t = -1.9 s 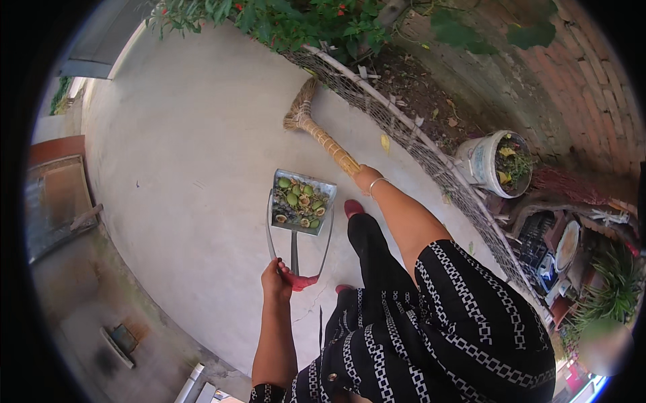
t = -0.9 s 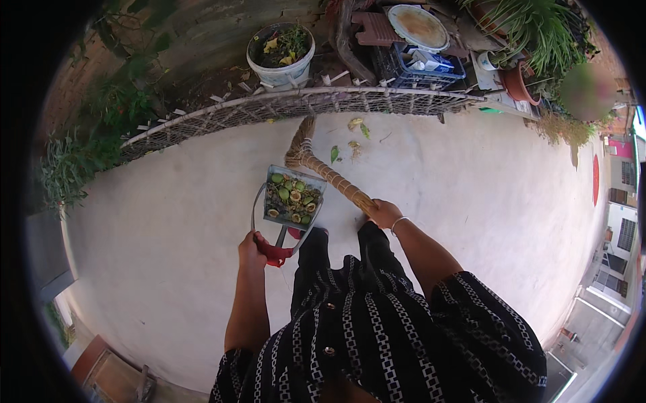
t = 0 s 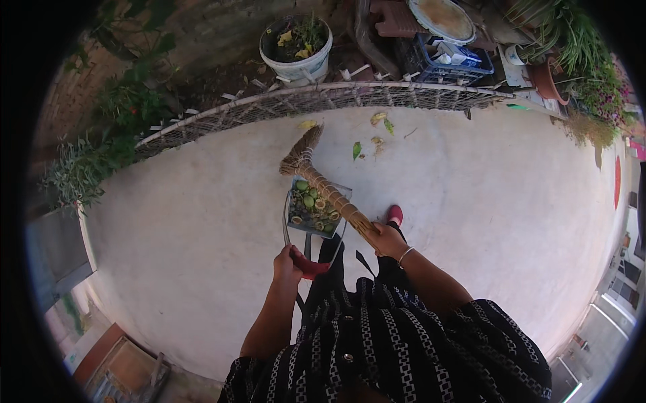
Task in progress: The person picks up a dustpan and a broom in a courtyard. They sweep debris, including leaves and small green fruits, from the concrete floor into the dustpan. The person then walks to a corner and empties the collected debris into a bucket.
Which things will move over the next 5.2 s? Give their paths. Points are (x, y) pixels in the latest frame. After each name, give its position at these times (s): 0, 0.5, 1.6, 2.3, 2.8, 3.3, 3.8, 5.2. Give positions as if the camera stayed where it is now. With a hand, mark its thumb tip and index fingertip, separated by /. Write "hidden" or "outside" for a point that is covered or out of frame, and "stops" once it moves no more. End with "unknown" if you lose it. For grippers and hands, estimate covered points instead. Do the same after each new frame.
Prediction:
metal dustpan with red handle: (317, 210) (325, 202) (367, 183) (366, 179) (369, 187) (358, 205) (348, 218) outside
straw hand broom: (323, 185) (364, 170) (450, 175) (433, 158) (404, 211) (415, 177) (415, 222) hidden
pile of leaves and green fruits: (313, 210) (325, 202) (371, 180) (369, 175) (372, 189) (362, 206) (350, 221) outside
left hand: (290, 242)/(293, 247) (297, 230)/(301, 236) (346, 186)/(344, 193) (356, 185)/(351, 193) (355, 193)/(350, 199) (343, 216)/(339, 225) (330, 226)/(325, 232) (259, 39)/(265, 40)
right hand: (367, 229)/(367, 229) (404, 210)/(401, 212) (462, 233)/(468, 221) (442, 220)/(447, 202) (458, 273)/(453, 250) (440, 236)/(440, 215) (470, 277)/(464, 263) outside

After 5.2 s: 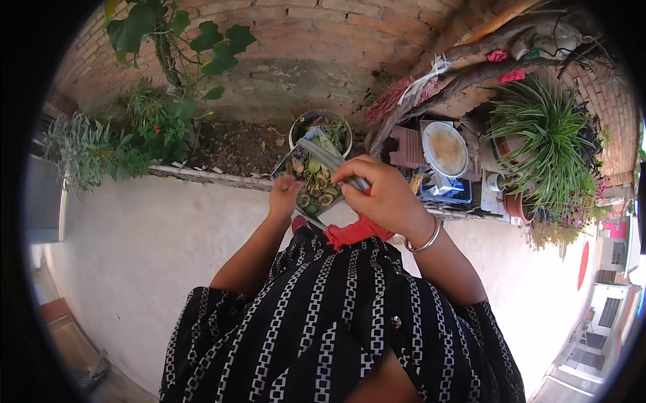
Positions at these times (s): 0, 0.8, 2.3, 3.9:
metal dustpan with red handle: (316, 179) (313, 110) (373, 79) (517, 384)
straw hand broom: hidden hidden (448, 174) (486, 380)
pile of leaves and green fruits: (315, 180) (315, 111) (392, 112) hidden
left hand: (305, 186)/(308, 186) (292, 150)/(293, 152) (360, 176)/(371, 163) (526, 379)/(520, 377)
right hand: (352, 185)/(346, 175) (409, 171)/(413, 155) (387, 138)/(393, 133) (467, 396)/(466, 391)

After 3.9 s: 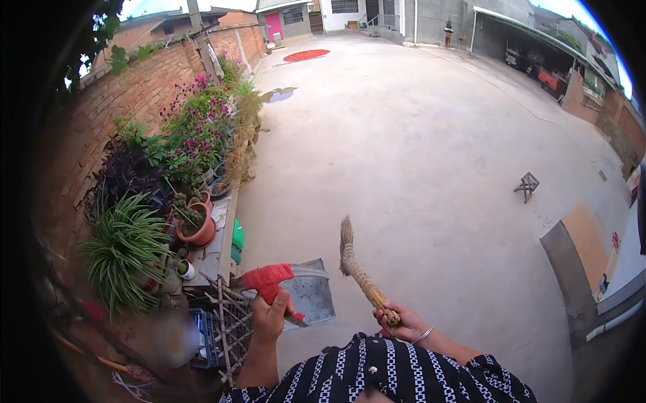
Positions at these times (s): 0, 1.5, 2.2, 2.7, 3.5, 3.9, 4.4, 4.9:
metal dustpan with red handle: (303, 294) (455, 90) (460, 65) (447, 63) (457, 58) (464, 55) (471, 56) (481, 54)
straw hand broom: (357, 274) (491, 111) (492, 98) (474, 77) (476, 71) (478, 66) (487, 66) (495, 64)
left hand: (283, 287)/(287, 296) (445, 76)/(445, 77) (451, 61)/(452, 63) (447, 60)/(448, 61) (452, 54)/(452, 55) (459, 50)/(459, 52) (464, 48)/(465, 51) (478, 50)/(479, 52)
right hand: (386, 302)/(378, 304) (496, 116)/(493, 118) (497, 97)/(495, 98) (485, 76)/(482, 78) (480, 73)/(478, 73) (481, 69)/(479, 69) (490, 68)/(489, 68) (497, 66)/(495, 66)

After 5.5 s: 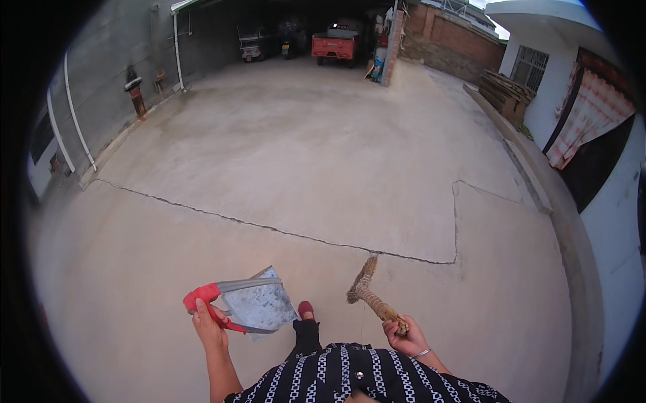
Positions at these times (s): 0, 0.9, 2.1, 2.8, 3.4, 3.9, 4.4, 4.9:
metal dustpan with red handle: (257, 304) (292, 131) (321, 78) (331, 68) (338, 61) (345, 61) (353, 60) (361, 58)
straw hand broom: (373, 300) (367, 197) (362, 120) (363, 105) (359, 87) (358, 80) (365, 71) (370, 69)
left hand: (195, 299)/(213, 298) (275, 97)/(280, 104) (314, 60)/(316, 64) (328, 53)/(329, 56) (337, 49)/(338, 51) (345, 51)/(345, 52) (355, 49)/(355, 51) (364, 50)/(362, 51)
right hand: (401, 317)/(391, 319) (371, 139)/(366, 141) (363, 79)/(360, 80) (361, 70)/(360, 71) (359, 58)/(358, 60) (360, 55)/(359, 56) (363, 48)/(362, 50) (369, 48)/(368, 49)

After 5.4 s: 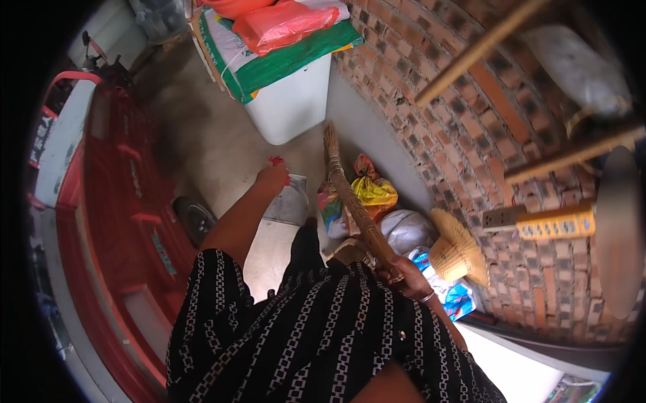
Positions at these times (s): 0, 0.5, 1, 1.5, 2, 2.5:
metal dustpan with red handle: (286, 197) (315, 143) (322, 142) (322, 142) (322, 142) hidden
straw hand broom: (354, 207) (364, 198) (371, 209) (389, 220) (391, 227) (391, 227)
left hand: (281, 181)/(281, 176) (318, 130)/(319, 129) (330, 160)/(333, 159) (351, 264)/(355, 257) (388, 307)/(394, 301) (433, 386)/(436, 384)
right hand: (389, 259)/(376, 259) (388, 189)/(379, 197) (407, 223)/(402, 224) (434, 305)/(441, 287) (415, 365)/(421, 360) outside

